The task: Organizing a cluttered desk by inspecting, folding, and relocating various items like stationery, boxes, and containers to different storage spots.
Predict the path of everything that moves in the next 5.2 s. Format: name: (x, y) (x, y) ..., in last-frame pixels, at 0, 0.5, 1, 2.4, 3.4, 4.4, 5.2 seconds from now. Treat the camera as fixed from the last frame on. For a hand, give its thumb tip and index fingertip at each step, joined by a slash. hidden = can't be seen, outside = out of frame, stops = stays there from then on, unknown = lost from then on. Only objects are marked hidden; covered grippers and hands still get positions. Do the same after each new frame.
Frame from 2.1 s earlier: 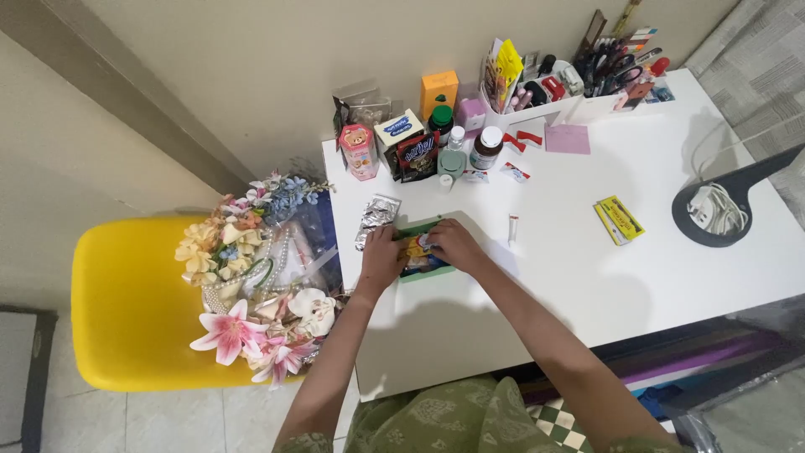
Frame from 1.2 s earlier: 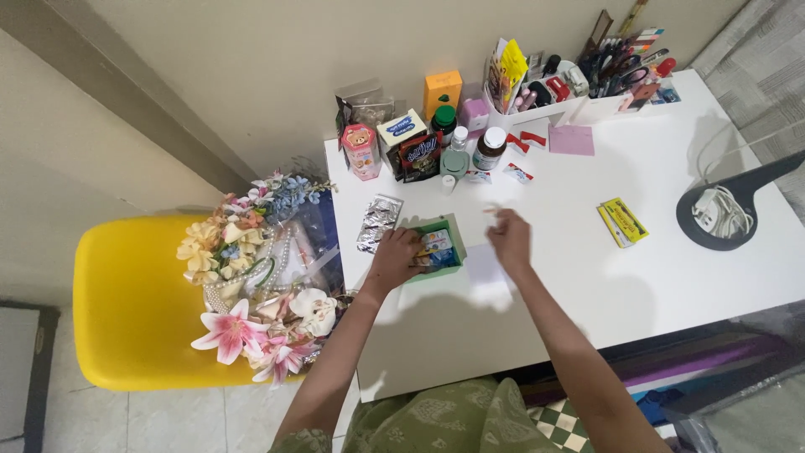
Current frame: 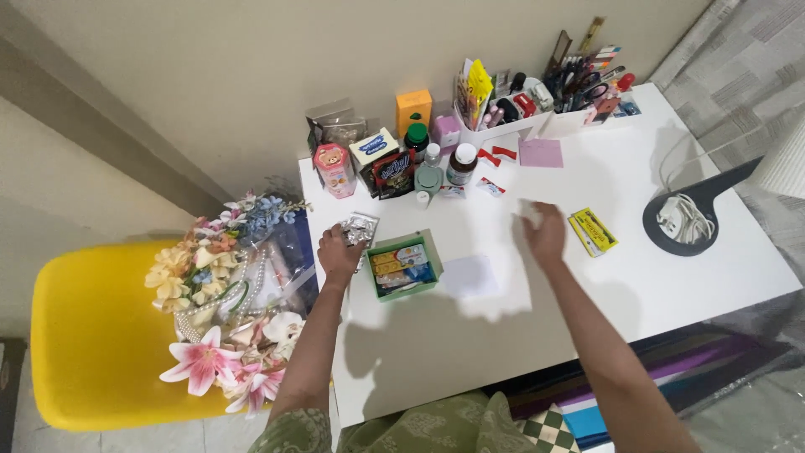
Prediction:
yellow sachets: (592, 232) (580, 222) (488, 218) (442, 242) (402, 262) (407, 270) (407, 270)
large silver foil pill strip: (358, 233) (355, 233) (356, 233) (356, 237) (362, 232) (363, 216) (407, 246)
left hand: (364, 243)/(340, 226) (366, 249)/(338, 226) (358, 238)/(335, 219) (397, 238)/(399, 237) (364, 246)/(344, 233) (359, 222)/(345, 206) (397, 254)/(387, 230)
right hand: (525, 219)/(534, 202) (583, 241)/(593, 235) (493, 232)/(492, 231) (457, 237)/(461, 229) (415, 262)/(414, 250) (421, 223)/(428, 213) (421, 240)/(436, 226)

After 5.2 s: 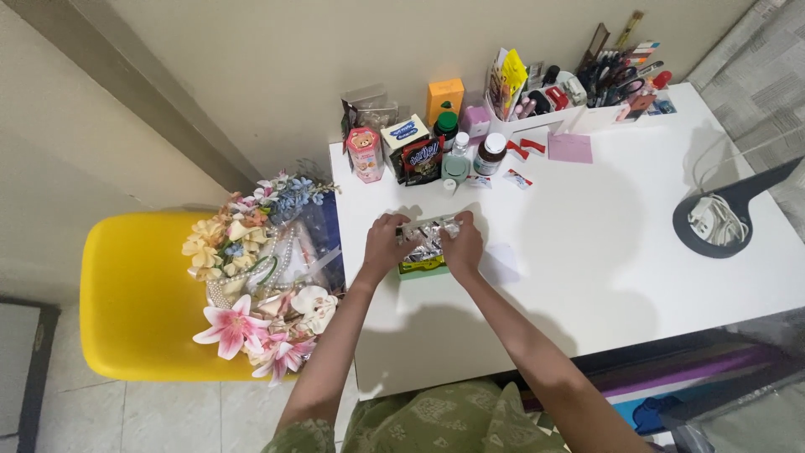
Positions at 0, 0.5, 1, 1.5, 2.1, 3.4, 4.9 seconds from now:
left hand: (417, 244)/(408, 221) (410, 260)/(395, 234) (412, 266)/(401, 246) (417, 268)/(410, 245) (414, 264)/(409, 243) (388, 228)/(381, 223) (410, 214)/(408, 205)
right hand: (442, 232)/(457, 219) (433, 245)/(449, 220) (437, 251)/(447, 228) (432, 257)/(437, 234) (434, 250)/(438, 224) (547, 82)/(532, 68) (556, 116)/(561, 107)

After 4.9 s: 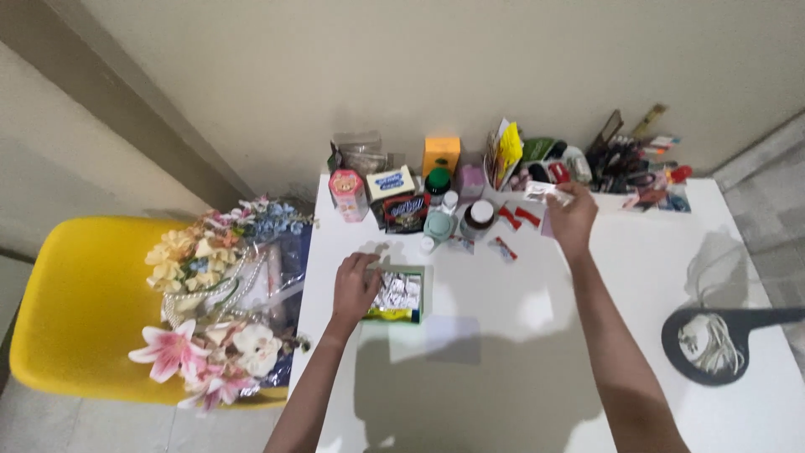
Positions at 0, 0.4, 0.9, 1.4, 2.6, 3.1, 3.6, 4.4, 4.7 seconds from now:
small silver blister pack: (543, 193) (425, 288) (383, 300) (399, 305) hidden hidden hidden hidden hidden
blank white folded paper: (453, 338) (453, 338) (453, 338) (453, 338) (453, 338) (443, 326) (431, 316) (413, 313) (414, 325)
printed white paper slip: hidden hidden hidden hidden (454, 306) hidden hidden (440, 357) (464, 383)
left hand: (377, 269)/(378, 259) (375, 295)/(376, 283) (376, 308)/(379, 292) (386, 304)/(389, 293) (403, 308)/(409, 303) (420, 298)/(430, 288) (420, 298)/(423, 303) (407, 306)/(405, 301) (408, 313)/(409, 304)
right hand: (553, 195)/(559, 187) (426, 293)/(430, 280) (392, 300)/(389, 291) (412, 303)/(406, 298) (465, 348)/(456, 343) (441, 330)/(446, 330) (438, 328)/(447, 308) (410, 355)/(432, 350) (456, 383)/(471, 381)

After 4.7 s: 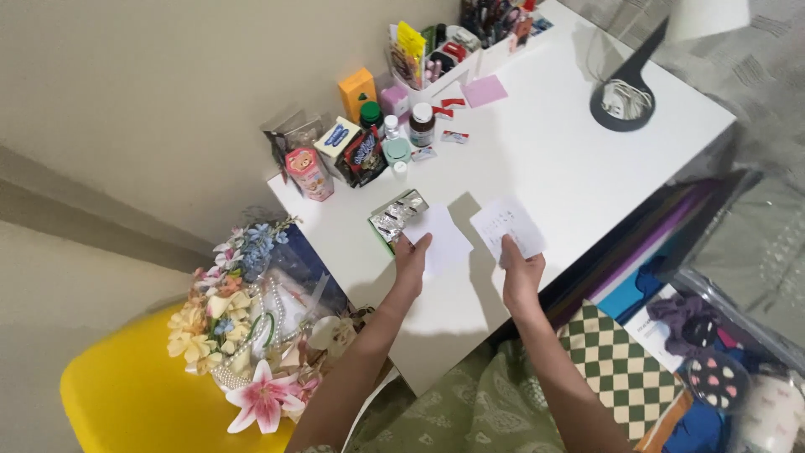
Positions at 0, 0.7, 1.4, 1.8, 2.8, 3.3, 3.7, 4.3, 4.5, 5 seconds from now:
blank white folded paper: (435, 240) (536, 275) outside outside hidden hidden hidden hidden hidden hidden
pink folded paper: (484, 91) (484, 91) (484, 91) (484, 91) (484, 91) (484, 91) (478, 92) (484, 135) (481, 142) (477, 143)
left hand: (424, 236)/(418, 232) (528, 267)/(506, 249) (618, 313)/(612, 292) (618, 315)/(617, 297) (405, 200)/(397, 183) (391, 176)/(382, 164) (400, 163)/(392, 153) (435, 164)/(430, 154) (439, 168)/(435, 154) (441, 176)/(435, 163)
right hand: (504, 233)/(511, 226) (539, 286)/(551, 281) outside outside (487, 150)/(490, 133) (470, 116)/(466, 103) (470, 124)/(466, 111) (479, 146)/(483, 139) (482, 163)/(500, 138) (475, 156)/(490, 138)

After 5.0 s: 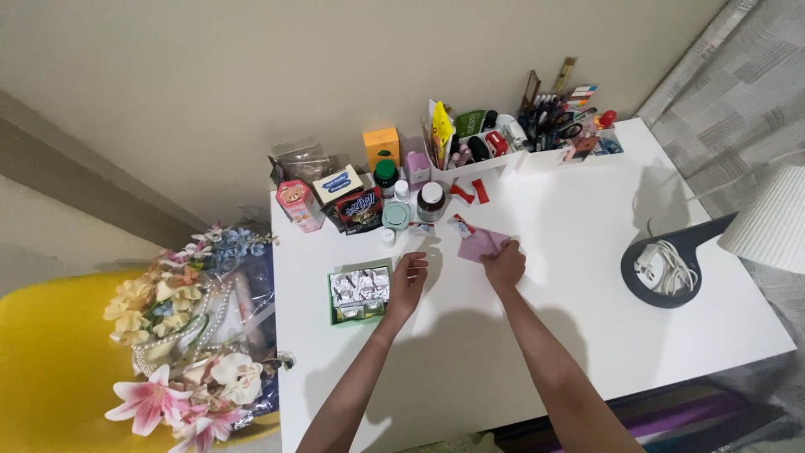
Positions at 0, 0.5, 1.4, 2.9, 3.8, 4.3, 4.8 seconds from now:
pink folded paper: (485, 247) (480, 236) (449, 225) (360, 257) (330, 263) (323, 265) (371, 295)
red candy wrapper: (462, 193) (462, 193) hidden (456, 189) hidden hidden (404, 244)
left hand: (424, 270)/(425, 254) (439, 260)/(420, 232) (424, 249)/(426, 248) (353, 262)/(348, 257) (325, 269)/(318, 264) (317, 268)/(311, 263) (364, 287)/(363, 284)
right hand: (480, 257)/(504, 246) (502, 245)/(503, 247) (474, 251)/(474, 256) (451, 211)/(459, 179) (418, 244)/(418, 229) (400, 269)/(390, 247) (413, 282)/(397, 249)

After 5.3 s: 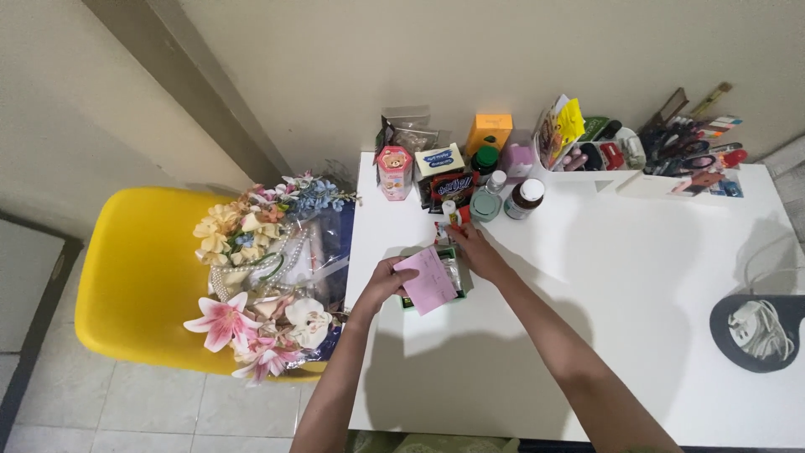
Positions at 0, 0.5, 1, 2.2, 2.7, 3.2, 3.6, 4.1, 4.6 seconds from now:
pink folded paper: (425, 279) (416, 265) (390, 242) (391, 243) (398, 236) stops
small white-capped bottle with yellow label: (449, 209) (453, 212) (457, 215) hidden (504, 246) stops
white organizer bin with sachets and cosmetics: (590, 151) (590, 151) (590, 151) (590, 151) (590, 151) (578, 155) (579, 155) (583, 176) (588, 192)
left hand: (423, 270)/(419, 269) (409, 256)/(406, 254) (380, 243)/(377, 239) (388, 253)/(370, 241) (388, 246)/(384, 227) (403, 258)/(400, 239) (417, 262)/(413, 245) (431, 271)/(423, 248) (430, 308)/(433, 249)
right hand: (463, 251)/(443, 227) (450, 218)/(446, 204) (457, 213)/(459, 203) (459, 267)/(457, 265) (544, 218)/(544, 211) (584, 172)/(578, 180) (576, 171)/(570, 179) (574, 190)/(568, 197) (580, 207)/(573, 215)

